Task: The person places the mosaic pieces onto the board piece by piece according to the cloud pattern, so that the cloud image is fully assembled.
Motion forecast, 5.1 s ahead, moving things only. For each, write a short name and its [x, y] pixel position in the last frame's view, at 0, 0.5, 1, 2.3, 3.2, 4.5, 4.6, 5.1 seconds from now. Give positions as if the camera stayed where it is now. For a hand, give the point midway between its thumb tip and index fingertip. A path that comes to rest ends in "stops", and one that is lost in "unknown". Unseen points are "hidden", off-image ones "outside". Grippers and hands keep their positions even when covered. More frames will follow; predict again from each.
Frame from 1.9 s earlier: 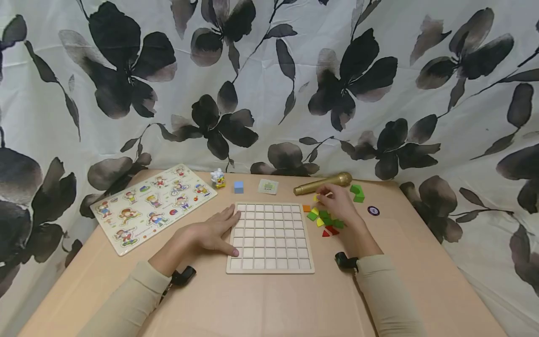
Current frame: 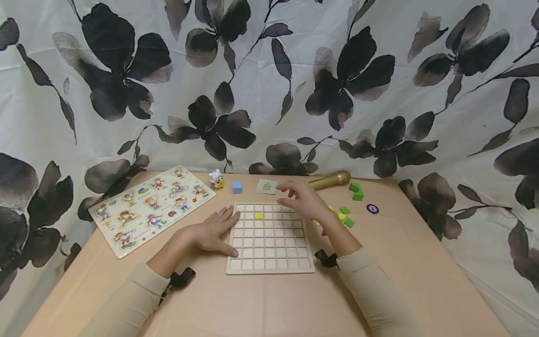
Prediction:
orange square mosaic piece: [305, 208] [305, 208] [305, 208] [269, 199] [269, 215] stops
right hand: [275, 196] [296, 195] [301, 207] [269, 200] [268, 212] [314, 207] stops

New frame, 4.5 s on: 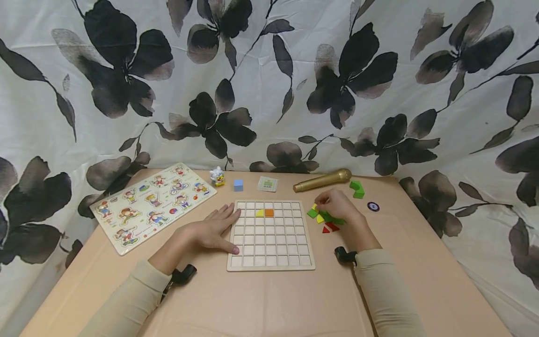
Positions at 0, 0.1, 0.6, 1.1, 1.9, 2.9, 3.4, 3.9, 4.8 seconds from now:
yellow mosaic piece: [316, 208] [316, 208] [315, 206] [306, 191] [278, 208] [278, 212] stops
right hand: [315, 205] [315, 207] [314, 206] [303, 191] [276, 208] [275, 211] [299, 199] [318, 219] [317, 220]

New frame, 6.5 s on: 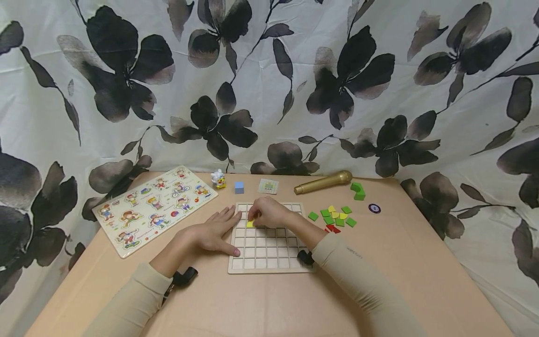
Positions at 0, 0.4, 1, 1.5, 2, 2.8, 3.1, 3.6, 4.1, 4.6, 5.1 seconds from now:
green square mosaic piece: [313, 216] [313, 216] [313, 216] [313, 216] [313, 217] [292, 200] [271, 205] [261, 219] stops
right hand: [249, 224] [255, 216] [298, 200] [311, 215] [311, 219] [292, 200] [273, 205] [261, 221] [260, 225] [262, 219] [297, 197]

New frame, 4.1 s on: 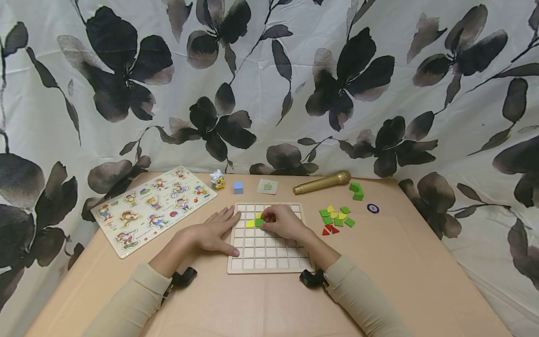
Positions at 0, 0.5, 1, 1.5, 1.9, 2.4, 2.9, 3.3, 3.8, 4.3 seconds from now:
green square mosaic piece: [344, 210] [344, 210] [344, 210] [344, 210] [344, 209] [344, 210] [306, 196] [277, 205] [269, 209] [269, 221]
right hand: [259, 225] [261, 219] [296, 198] [329, 201] [343, 210] [343, 208] [306, 196] [278, 206] [270, 211] [268, 221]

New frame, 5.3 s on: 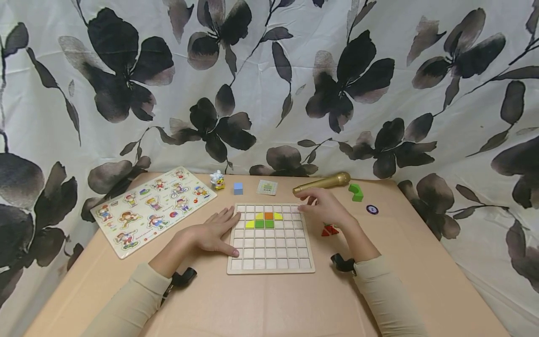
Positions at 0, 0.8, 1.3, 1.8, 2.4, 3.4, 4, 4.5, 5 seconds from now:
green square mosaic piece: hidden [323, 213] [318, 209] [289, 206] [279, 220] stops
yellow mosaic piece: [330, 210] [330, 210] [330, 210] [330, 210] [330, 210] [330, 210] [330, 210] [330, 209] [315, 205]
right hand: [295, 203] [321, 214] [315, 207] [290, 206] [279, 221] [298, 201] [327, 207] [330, 209] [315, 205]

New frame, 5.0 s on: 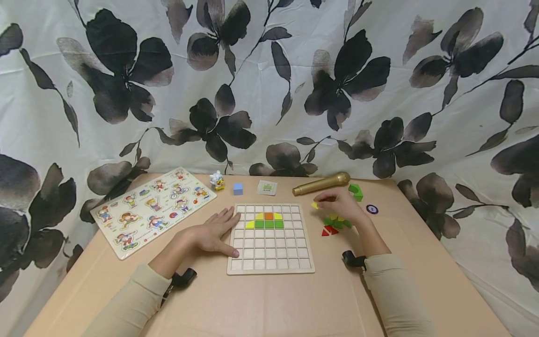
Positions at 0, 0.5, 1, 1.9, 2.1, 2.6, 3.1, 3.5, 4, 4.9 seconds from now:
yellow mosaic piece: [315, 205] [287, 220] [287, 224] [288, 224] [288, 224] [288, 224] [288, 224] [288, 224] [288, 224] hidden
yellow mosaic piece: [333, 216] [333, 216] [333, 216] [333, 216] [333, 216] [333, 216] [333, 215] [324, 209] [303, 206] [251, 230]
right hand: [315, 204] [287, 219] [286, 225] [300, 208] [312, 203] [330, 208] [332, 217] [324, 209] [302, 209] [249, 235]

